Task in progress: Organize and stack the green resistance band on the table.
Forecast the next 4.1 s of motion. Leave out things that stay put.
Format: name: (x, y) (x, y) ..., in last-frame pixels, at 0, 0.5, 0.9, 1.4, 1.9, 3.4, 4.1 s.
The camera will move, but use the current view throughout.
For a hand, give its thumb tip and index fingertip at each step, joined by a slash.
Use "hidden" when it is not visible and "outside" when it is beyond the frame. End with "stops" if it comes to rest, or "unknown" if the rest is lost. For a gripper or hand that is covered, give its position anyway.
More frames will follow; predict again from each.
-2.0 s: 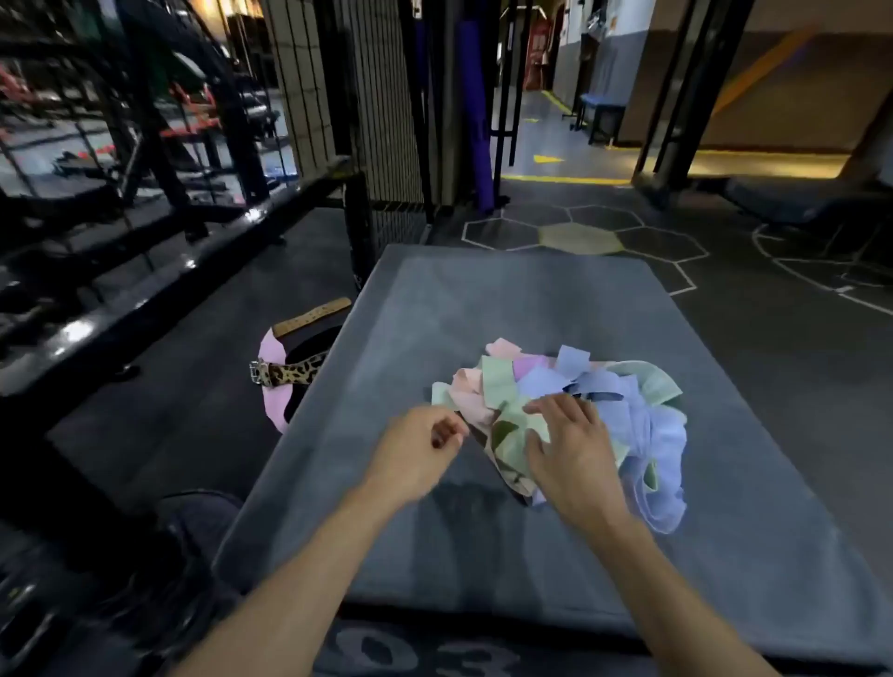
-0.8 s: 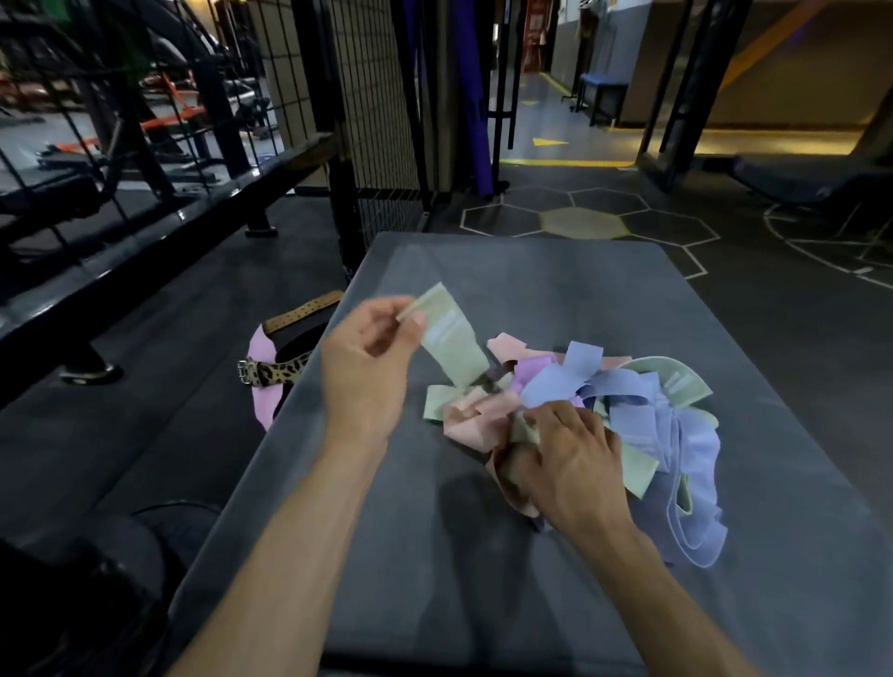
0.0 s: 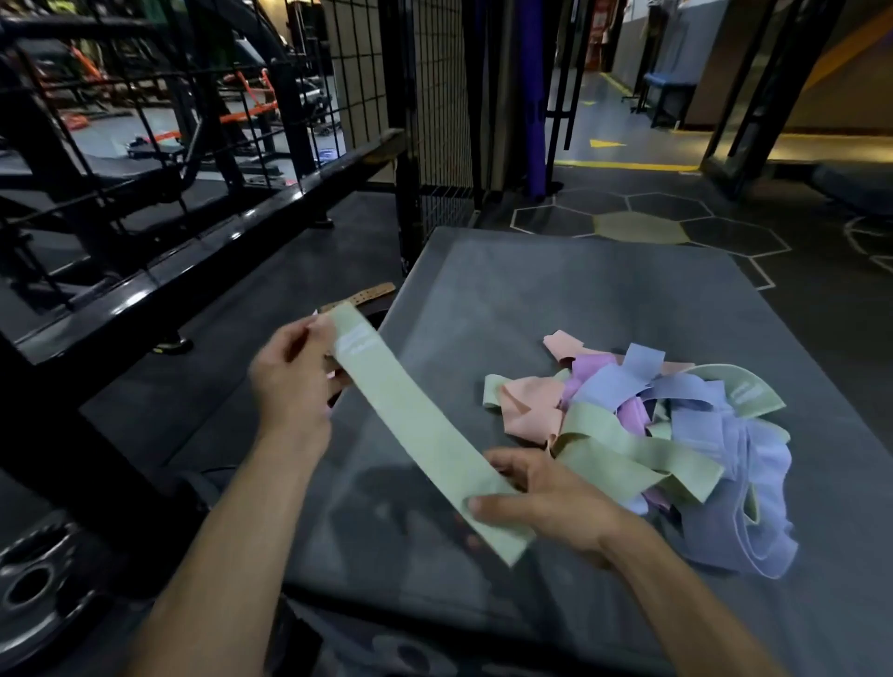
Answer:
light green resistance band: (426, 433) (437, 440) (426, 458) (380, 419) (378, 427) (383, 418) (383, 418)
light green resistance band: (628, 454) (628, 454) (628, 454) (628, 454) (628, 454) (641, 459) (660, 400)
left hand: (328, 324)/(332, 322) (308, 452)/(324, 428) (328, 502)/(333, 496) (321, 495)/(338, 485) (365, 475)/(367, 472) (619, 494)/(630, 455) (672, 432)/(626, 386)
right hand: (467, 506)/(458, 485) (547, 408)/(543, 396) (511, 373)/(506, 368) (418, 333)/(407, 334) (378, 366)/(383, 374) (701, 459)/(696, 443) (696, 373)/(712, 364)

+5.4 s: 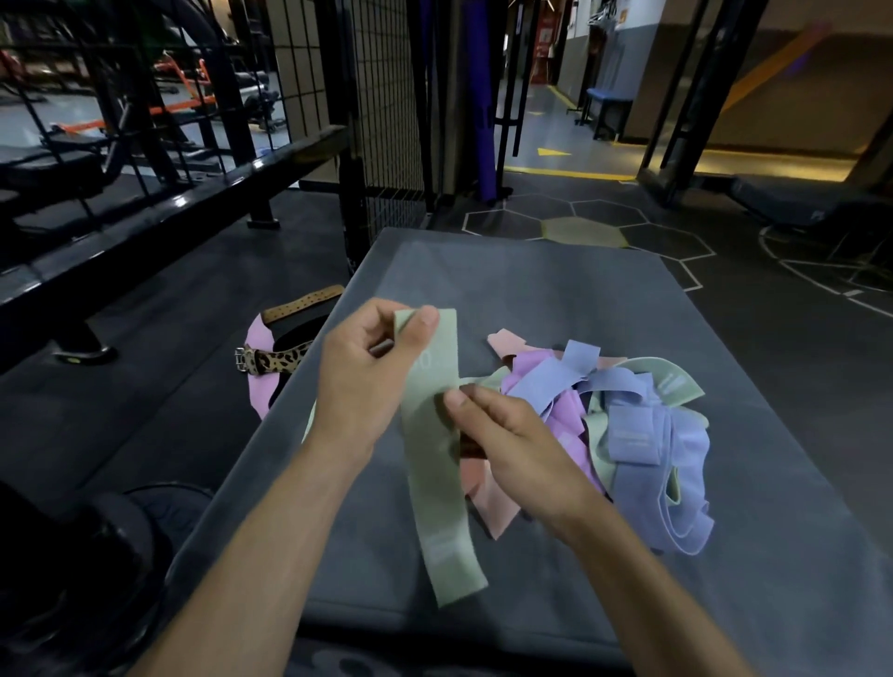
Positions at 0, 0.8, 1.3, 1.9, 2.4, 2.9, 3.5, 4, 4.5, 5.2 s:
light green resistance band: (433, 454) (432, 431) (373, 369) (303, 350) (296, 416) (304, 429) (305, 431) (302, 426) (270, 410) (268, 376)
light green resistance band: (488, 381) (488, 381) (488, 381) (488, 381) (488, 381) (488, 381) (488, 381) (488, 381) (488, 381) (462, 376)
left hand: (429, 310)/(422, 335) (438, 463)/(448, 453) (388, 505)/(414, 484) (305, 444)/(305, 453) (280, 473)/(265, 492) (283, 471)/(280, 459) (282, 477)/(276, 463) (279, 477)/(278, 463) (291, 449)/(290, 437) (381, 426)/(385, 420)
right hand: (442, 391)/(443, 429) (478, 332)/(475, 329) (414, 216)/(418, 216) (359, 215)/(359, 217) (347, 319)/(344, 319) (351, 346)/(347, 345) (351, 345)/(351, 345) (346, 346)/(348, 341) (399, 335)/(400, 336) (457, 332)/(466, 331)

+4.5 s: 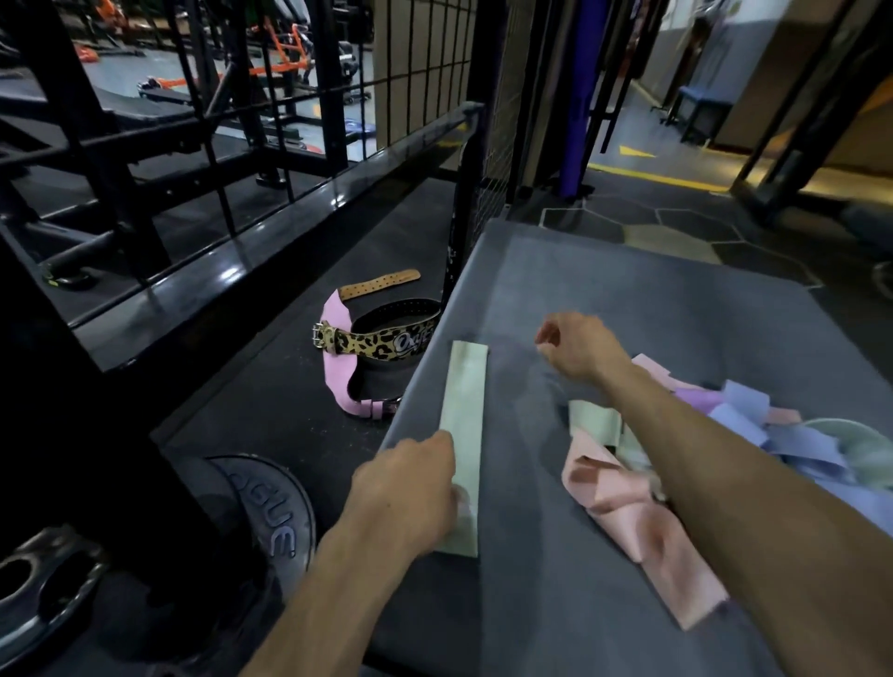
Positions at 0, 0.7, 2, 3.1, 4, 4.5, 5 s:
light green resistance band: (466, 441) (485, 406) (485, 406) (485, 406) (485, 406) hidden hidden
light green resistance band: (603, 427) (660, 422) (716, 470) (638, 350) (493, 388) (464, 433) (463, 444)
left hand: (453, 477)/(446, 460) (574, 474)/(574, 465) (709, 333)/(711, 328) (557, 442)/(546, 464) (438, 446)/(437, 457) (440, 468)/(432, 494) (441, 472)/(431, 490)
right hand: (545, 350)/(541, 349) (645, 364)/(655, 364) (767, 318)/(733, 343) (734, 157)/(748, 155) (549, 262)/(557, 265) (479, 336)/(484, 334) (465, 343)/(469, 334)

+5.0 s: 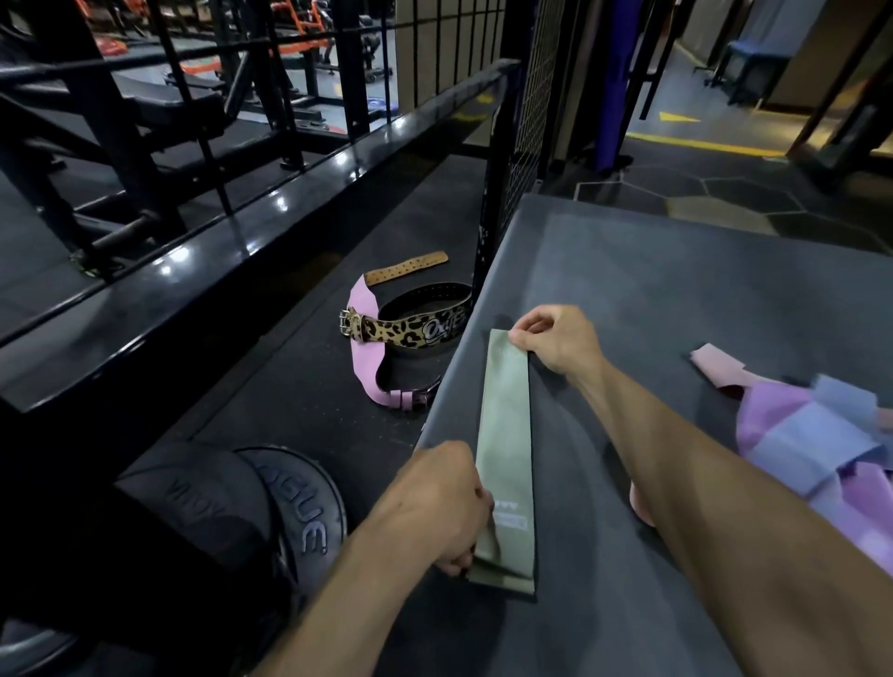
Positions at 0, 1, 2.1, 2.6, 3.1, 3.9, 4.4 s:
light green resistance band: (505, 452) (504, 457) (504, 450) (530, 434) stops
peach pink resistance band: (640, 503) (640, 503) (640, 503) (640, 503) (656, 520) outside outside
left hand: (481, 486)/(471, 508) (515, 492)/(464, 481) (553, 514)/(472, 461) (611, 474)/(567, 474) (718, 540)/(700, 448) outside (855, 586)/outside
right hand: (503, 335)/(508, 325) (480, 323)/(521, 319) (475, 336)/(517, 324) (770, 405)/(759, 390) outside outside outside

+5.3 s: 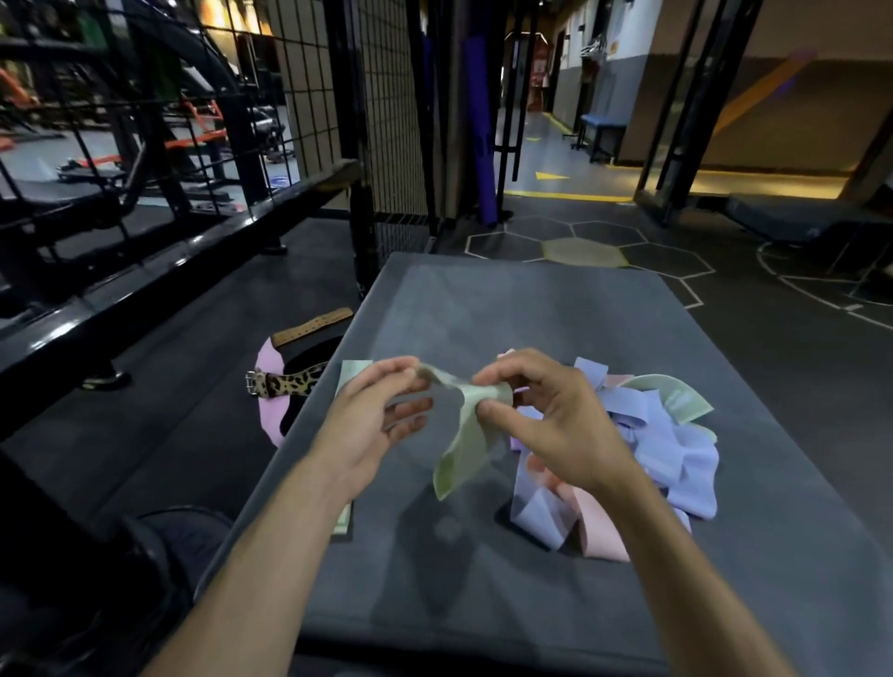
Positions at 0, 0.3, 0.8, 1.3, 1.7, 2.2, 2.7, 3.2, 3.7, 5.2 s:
light green resistance band: (470, 426) (459, 445) (464, 414) (503, 410) (490, 429) (445, 390) (365, 395) (337, 430) (343, 444) (340, 449)
left hand: (414, 374)/(422, 365) (431, 376)/(436, 379) (463, 343)/(481, 346) (483, 356)/(490, 357) (469, 400)/(479, 402) (423, 471)/(410, 487) (343, 457)/(339, 471) (319, 466)/(303, 480) (324, 469)/(310, 480) (316, 468)/(301, 478)
right hand: (483, 404)/(479, 384) (469, 441)/(464, 426) (473, 388)/(482, 382) (532, 348)/(518, 362) (517, 336)/(507, 341) (480, 294)/(474, 292) (400, 274)/(400, 277) (355, 342)/(355, 346) (354, 363)/(356, 360) (319, 359)/(365, 350)

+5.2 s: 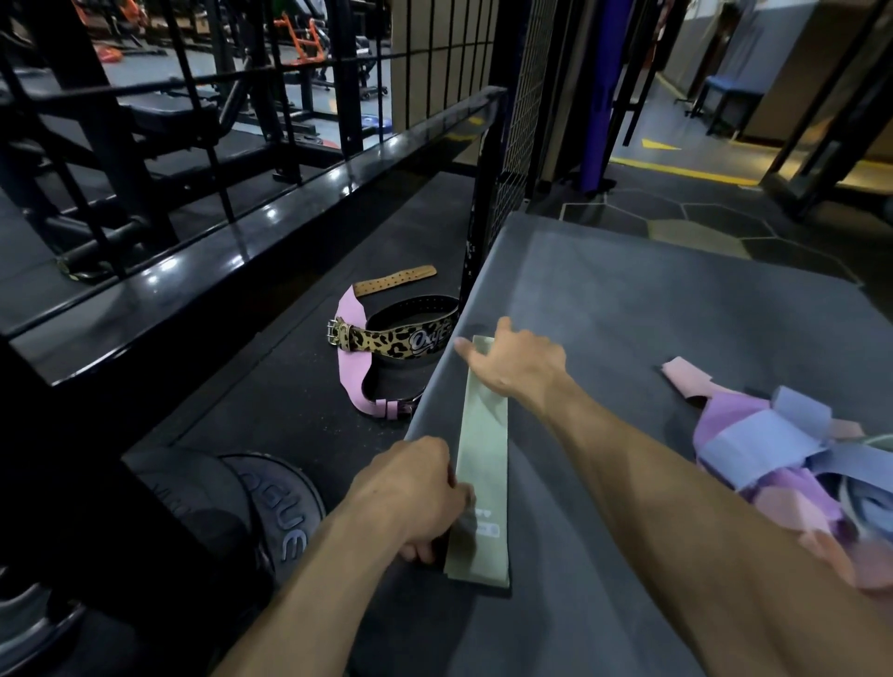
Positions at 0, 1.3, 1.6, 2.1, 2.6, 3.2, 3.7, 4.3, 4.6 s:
light green resistance band: hidden outside outside outside outside (668, 479) (544, 521) (600, 503) (639, 440)
left hand: (464, 484)/(444, 494) (820, 512)/(809, 518) (813, 498)/(808, 509) outside (891, 547)/(873, 538) (583, 365)/(584, 345) (541, 341)/(552, 330) (641, 456)/(641, 417) (577, 529)/(577, 541)
right hand: (459, 337)/(506, 332) outside outside outside outside outside/(869, 515) outside/(646, 654) (724, 382)/(726, 377) (811, 307)/(805, 296)

